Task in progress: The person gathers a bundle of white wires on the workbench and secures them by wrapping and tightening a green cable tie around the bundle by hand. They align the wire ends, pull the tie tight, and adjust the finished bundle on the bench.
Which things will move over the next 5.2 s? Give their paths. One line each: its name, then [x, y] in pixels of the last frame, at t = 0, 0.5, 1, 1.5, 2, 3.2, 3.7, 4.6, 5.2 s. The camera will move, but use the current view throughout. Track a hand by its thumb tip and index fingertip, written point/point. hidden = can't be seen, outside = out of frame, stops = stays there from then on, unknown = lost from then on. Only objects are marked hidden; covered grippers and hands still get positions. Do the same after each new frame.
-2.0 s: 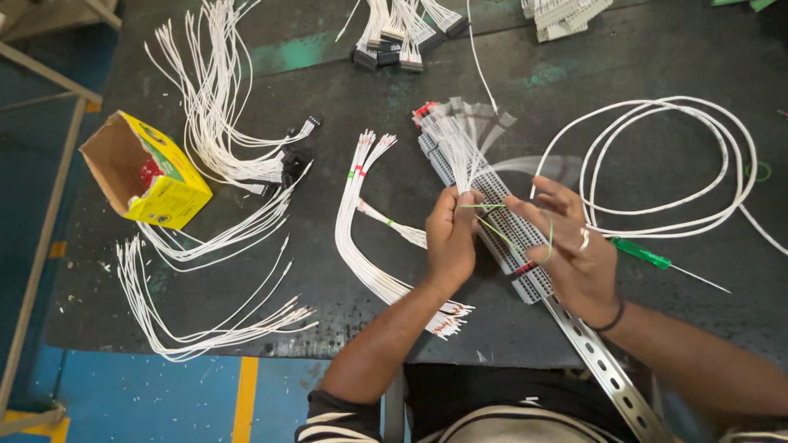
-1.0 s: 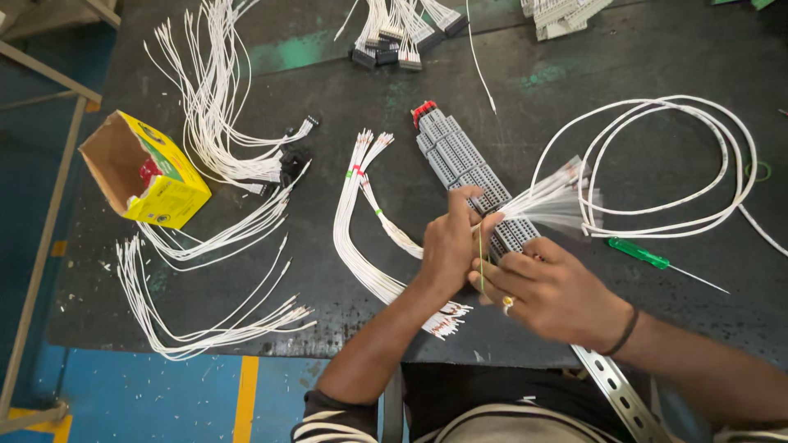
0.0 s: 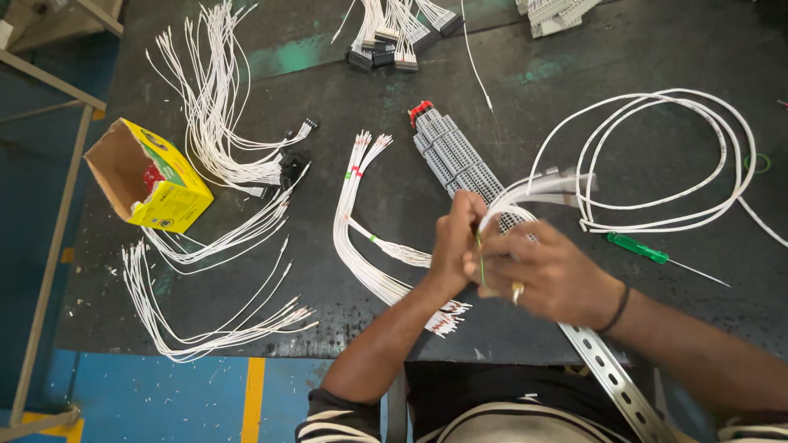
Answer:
white wire bundle with green bands: [456, 252] [464, 251] [466, 231] [472, 238] [476, 231] hidden hidden hidden hidden
green rubber band: [480, 258] [490, 243] [477, 225] [498, 230] hidden hidden hidden hidden hidden
white wire bundle with green and red bands: [342, 251] [342, 251] [342, 251] [342, 251] [342, 251] [342, 251] [342, 251] [356, 260] [356, 247]
left hand: [500, 215]/[481, 214] [516, 231]/[505, 222] [502, 216]/[514, 204] [501, 214]/[507, 207] [504, 215]/[510, 217] [380, 203]/[381, 204] [385, 206]/[386, 210] [358, 201]/[354, 200] [360, 166]/[351, 170]
right hand: [494, 294]/[480, 275] [526, 224]/[531, 195] [559, 205]/[552, 189] [550, 206]/[543, 192] [581, 201]/[582, 185] [746, 314]/[746, 305] [761, 329]/[759, 317] [748, 288]/[745, 274] [733, 274]/[729, 258]

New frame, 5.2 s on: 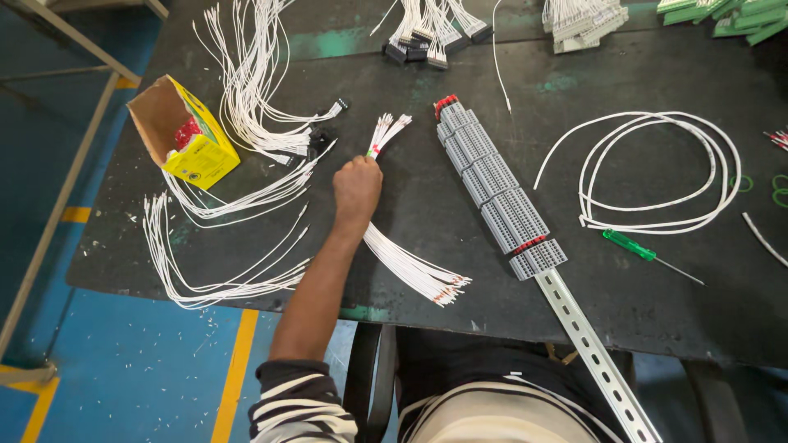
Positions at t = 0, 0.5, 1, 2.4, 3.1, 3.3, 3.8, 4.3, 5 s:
white wire bundle with red tape: [368, 229] [478, 222] [393, 212] [424, 229] [421, 227] [420, 229] [425, 226] stops
short curved white sleeve tube: [608, 117] [608, 117] [608, 117] [653, 123] [653, 123] [649, 123] [604, 120] stops
left hand: [377, 156]/[368, 159] [502, 194]/[509, 158] [385, 150]/[357, 116] [504, 215]/[509, 215] [495, 209]/[499, 207] [495, 207]/[495, 208] [499, 210]/[502, 217] [505, 215]/[503, 222] [498, 209]/[494, 214]
right hand: [714, 297]/[712, 283] [545, 276]/[548, 198] [510, 286]/[512, 277] [548, 200]/[533, 194] [549, 197]/[537, 183] [550, 198]/[540, 189] [563, 191]/[554, 189] [559, 200]/[549, 197] [547, 203]/[539, 201]

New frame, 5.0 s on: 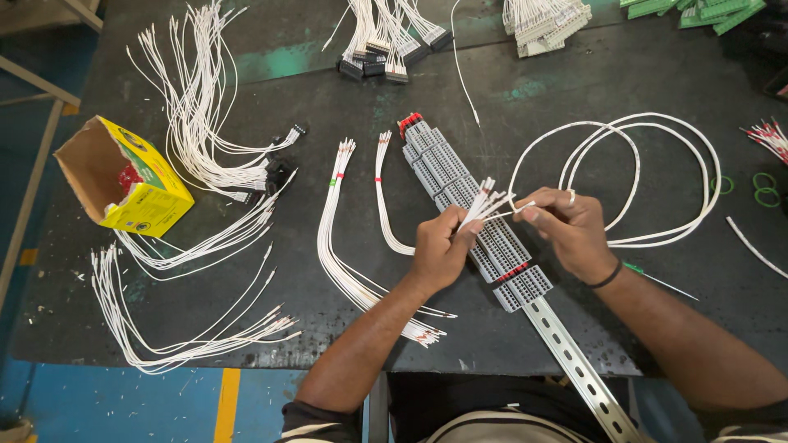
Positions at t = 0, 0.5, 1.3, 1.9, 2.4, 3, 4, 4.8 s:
short curved white sleeve tube: [574, 123] [572, 122] [568, 120] [568, 122] [568, 126] [570, 129] [536, 120] [548, 126]
right hand: [526, 212]/[518, 209] [537, 214]/[525, 192] [533, 205]/[534, 196] [533, 207]/[529, 197] [516, 234]/[516, 231] [506, 253]/[500, 250] [540, 206]/[537, 201] [526, 221]/[520, 213]

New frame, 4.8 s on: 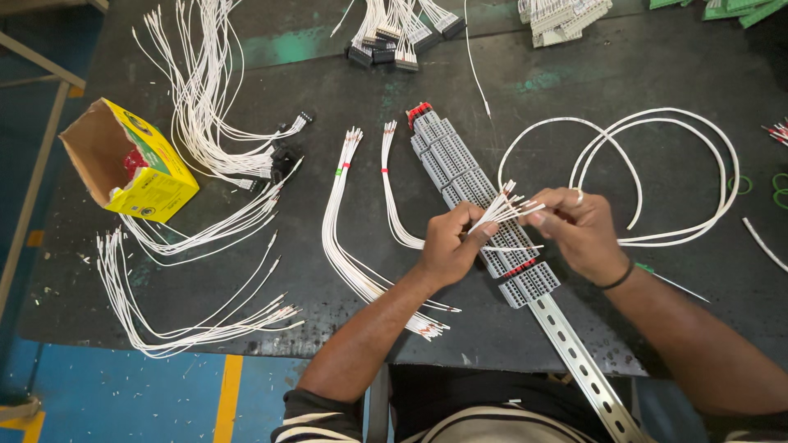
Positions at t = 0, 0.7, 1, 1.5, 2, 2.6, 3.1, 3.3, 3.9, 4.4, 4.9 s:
right hand: [534, 217]/[528, 209] [517, 238]/[511, 225] [565, 200]/[559, 190] [557, 199]/[554, 191] [551, 205]/[553, 193] [527, 220]/[534, 209] [516, 232]/[515, 221] [523, 235]/[516, 224] [526, 245]/[516, 242] [554, 205]/[542, 193] [554, 209]/[549, 205]

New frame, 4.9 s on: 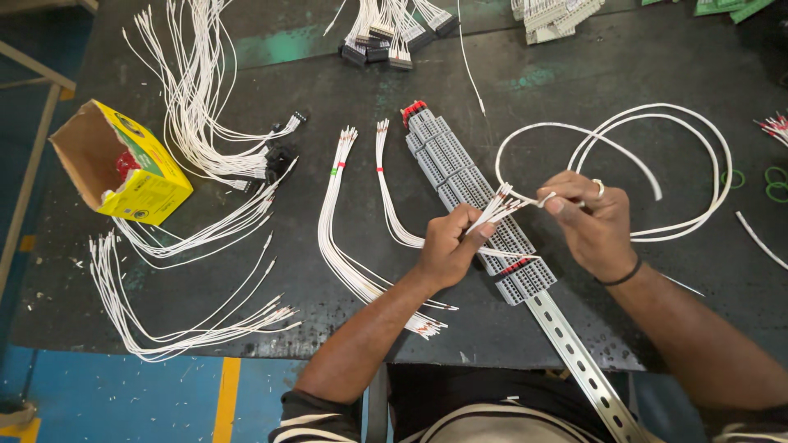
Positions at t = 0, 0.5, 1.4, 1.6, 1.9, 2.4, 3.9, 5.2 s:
short curved white sleeve tube: [554, 124] [554, 126] [562, 140] [556, 140] [556, 144] [541, 136] [548, 126] [548, 132]
left hand: [489, 226]/[485, 226] [488, 223]/[483, 228] [476, 207]/[480, 206] [478, 206]/[482, 206] [477, 207]/[475, 209] [458, 213]/[461, 215] [490, 223]/[486, 226] [493, 224]/[485, 226]
right hand: [549, 206]/[544, 202] [540, 198]/[536, 193] [464, 292]/[462, 285] [474, 291]/[464, 283] [469, 291]/[459, 283] [482, 254]/[484, 247] [552, 201]/[559, 177] [519, 218]/[512, 208]

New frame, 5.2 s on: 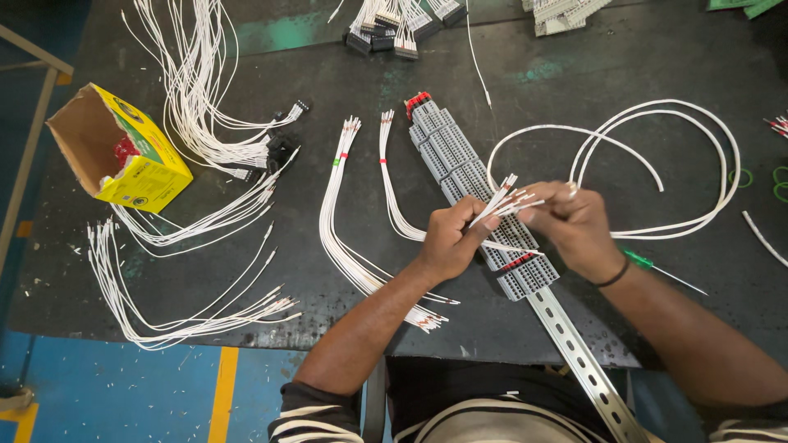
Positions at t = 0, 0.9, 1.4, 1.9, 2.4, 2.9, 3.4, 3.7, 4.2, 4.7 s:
short curved white sleeve tube: [554, 127] [569, 112] [578, 128] [578, 123] [580, 124] [585, 131] [586, 126] [583, 125] [586, 131] [583, 124]
left hand: [496, 219]/[487, 221] [487, 213]/[486, 211] [481, 212]/[478, 214] [478, 210]/[474, 212] [482, 212]/[476, 213] [489, 219]/[483, 221] [487, 214]/[493, 207] [484, 212]/[491, 200] [488, 218]/[481, 216] [493, 223]/[484, 220]
right hand: [523, 214]/[515, 204] [535, 198]/[527, 189] [548, 192]/[550, 184] [546, 196]/[546, 189] [553, 197]/[552, 190] [519, 228]/[516, 217] [512, 243]/[501, 224] [547, 197]/[538, 181] [542, 198]/[545, 194] [551, 195]/[546, 189]

